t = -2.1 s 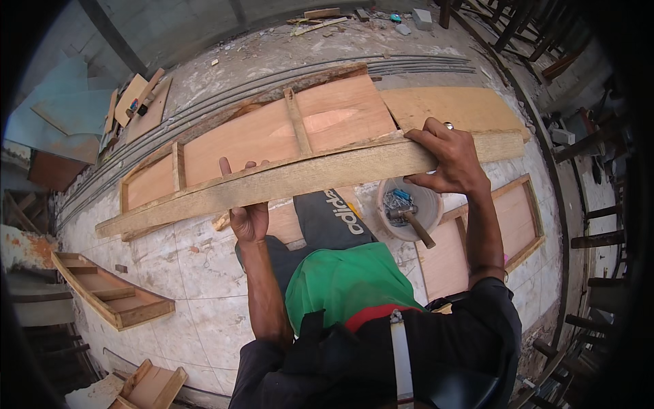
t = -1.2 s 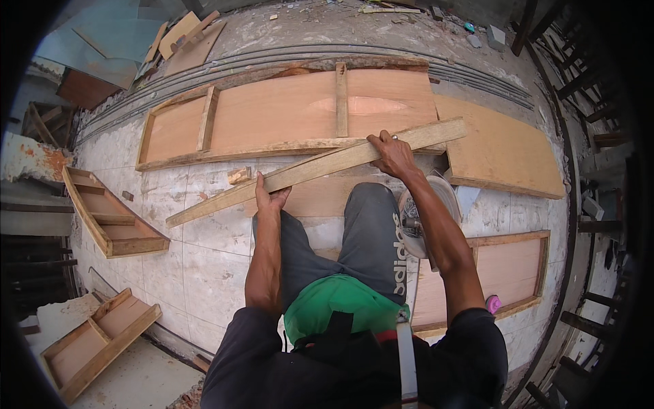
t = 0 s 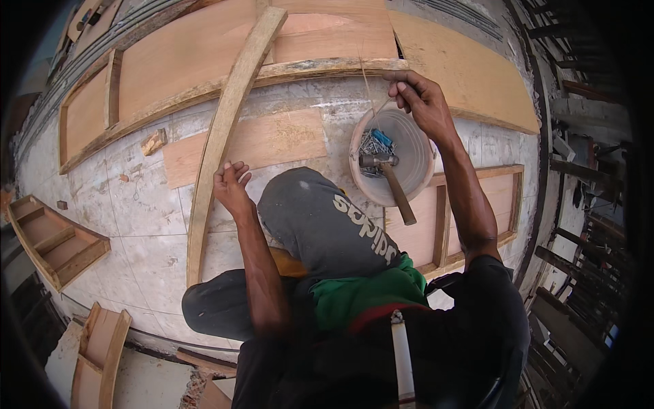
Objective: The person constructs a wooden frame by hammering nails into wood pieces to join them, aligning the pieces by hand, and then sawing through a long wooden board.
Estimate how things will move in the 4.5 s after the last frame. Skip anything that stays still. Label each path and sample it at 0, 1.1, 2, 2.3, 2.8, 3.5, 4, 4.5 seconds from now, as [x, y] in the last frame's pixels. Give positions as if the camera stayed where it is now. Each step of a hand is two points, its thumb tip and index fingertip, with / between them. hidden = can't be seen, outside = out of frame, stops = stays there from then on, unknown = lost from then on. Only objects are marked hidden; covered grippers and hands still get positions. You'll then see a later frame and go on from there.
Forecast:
long wooden board: [220, 133] [230, 76] [213, 73] [208, 145] [212, 153] [203, 169] [190, 199] [189, 209]
hand saw with green handle: hidden [438, 288] [408, 298] [416, 297] [433, 291] [543, 177] [231, 45] [176, 169]
left hand: [229, 163]/[233, 162] [223, 163]/[194, 149] [198, 170]/[184, 145] [207, 178]/[193, 153] [225, 168]/[205, 149] [217, 171]/[196, 162] [205, 184]/[182, 176] [201, 187]/[171, 179]
right hand: [397, 93]/[388, 86] [428, 237]/[434, 234] [376, 304]/[375, 308] [384, 290]/[383, 295] [415, 282]/[413, 288] [514, 219]/[516, 221] [309, 118]/[311, 109] [246, 166]/[236, 143]

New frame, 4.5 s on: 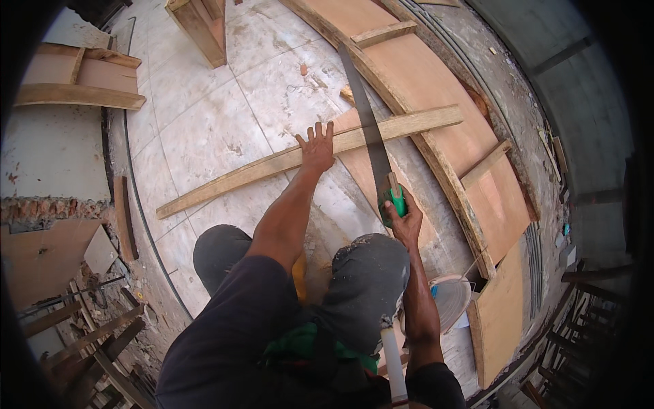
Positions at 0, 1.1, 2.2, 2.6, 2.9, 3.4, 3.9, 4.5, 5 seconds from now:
long wooden board: [305, 154] [309, 152] [314, 150] [315, 150] [318, 147] [314, 151] [307, 153] [315, 150] [313, 150]
hand saw with green handle: [374, 143] [374, 147] [388, 199] [380, 194] [373, 157] [372, 148] [369, 137] [386, 138] [374, 143]
left hand: [332, 160]/[330, 126] [334, 164]/[324, 138] [324, 156]/[321, 141] [323, 157]/[320, 142] [323, 157]/[320, 142] [324, 160]/[320, 142] [327, 162]/[312, 137] [325, 164]/[312, 145] [313, 163]/[308, 142]
right hand: [389, 205]/[400, 187] [389, 211]/[397, 185] [405, 271]/[417, 245] [393, 265]/[405, 240] [389, 235]/[402, 209] [389, 217]/[398, 191] [383, 204]/[392, 179] [402, 211]/[416, 188] [393, 214]/[406, 190]

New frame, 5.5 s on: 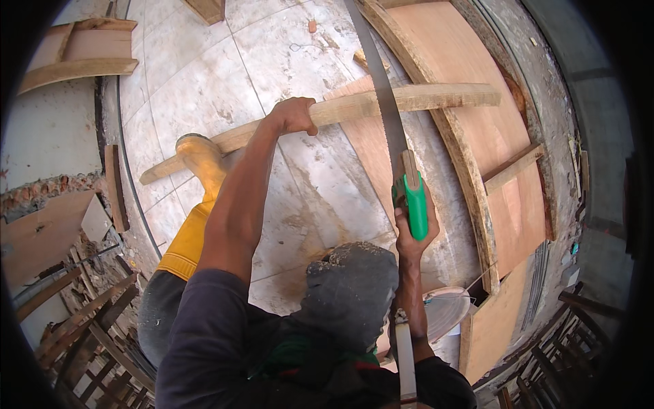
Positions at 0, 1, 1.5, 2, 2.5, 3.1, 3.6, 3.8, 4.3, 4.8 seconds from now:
hand saw with green handle: [392, 123] [383, 142] [391, 173] [391, 172] [388, 154] [379, 114] [377, 109] [388, 191] stops
left hand: [310, 133]/[312, 115] [328, 138]/[323, 99] [315, 129]/[316, 111] stops
right hand: [401, 210]/[422, 182] [387, 219]/[407, 192] [397, 269]/[414, 240] [399, 263]/[418, 235] [398, 246]/[417, 217] [389, 207]/[406, 174] [385, 200]/[401, 168] [391, 271]/[406, 246] stops

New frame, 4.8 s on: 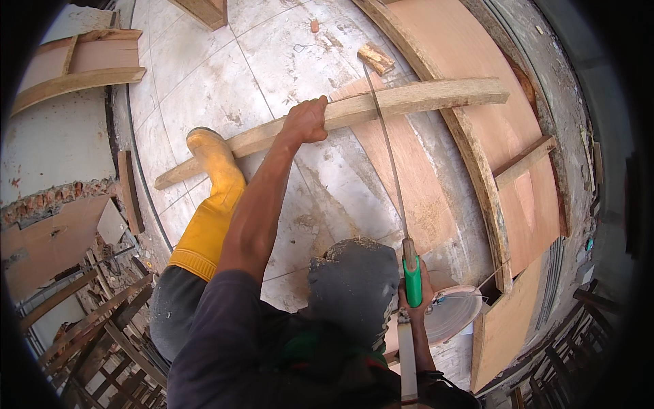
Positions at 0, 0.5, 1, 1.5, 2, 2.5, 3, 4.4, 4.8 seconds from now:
hand saw with green handle: [399, 189] [399, 190] [402, 197] [401, 200] [402, 194] [401, 193] [399, 190] [384, 145] [379, 110]
right hand: [404, 270]/[419, 245] [405, 275]/[420, 252] [406, 280]/[421, 257] [405, 283]/[419, 259] [406, 276]/[421, 251] [406, 276]/[422, 248] [406, 276]/[422, 249] [397, 231]/[412, 201] [392, 201]/[407, 170]

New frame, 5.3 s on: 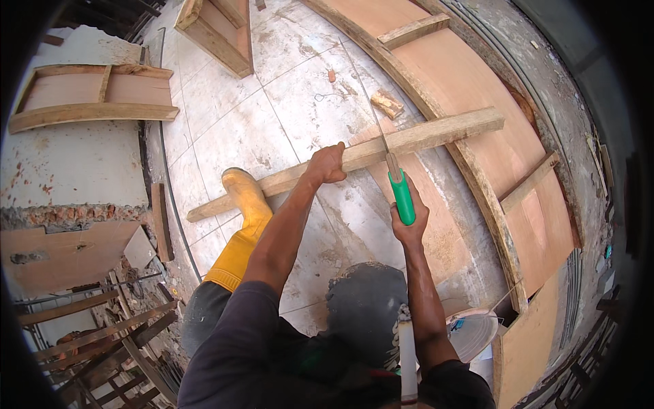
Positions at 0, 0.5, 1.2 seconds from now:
hand saw with green handle: [381, 133] [381, 134] [414, 217]
left hand: [341, 173]/[339, 155] [346, 175]/[346, 153] [352, 159]/[344, 140]
right hand: [396, 207]/[407, 177] [398, 200]/[407, 166] [431, 298]/[444, 269]

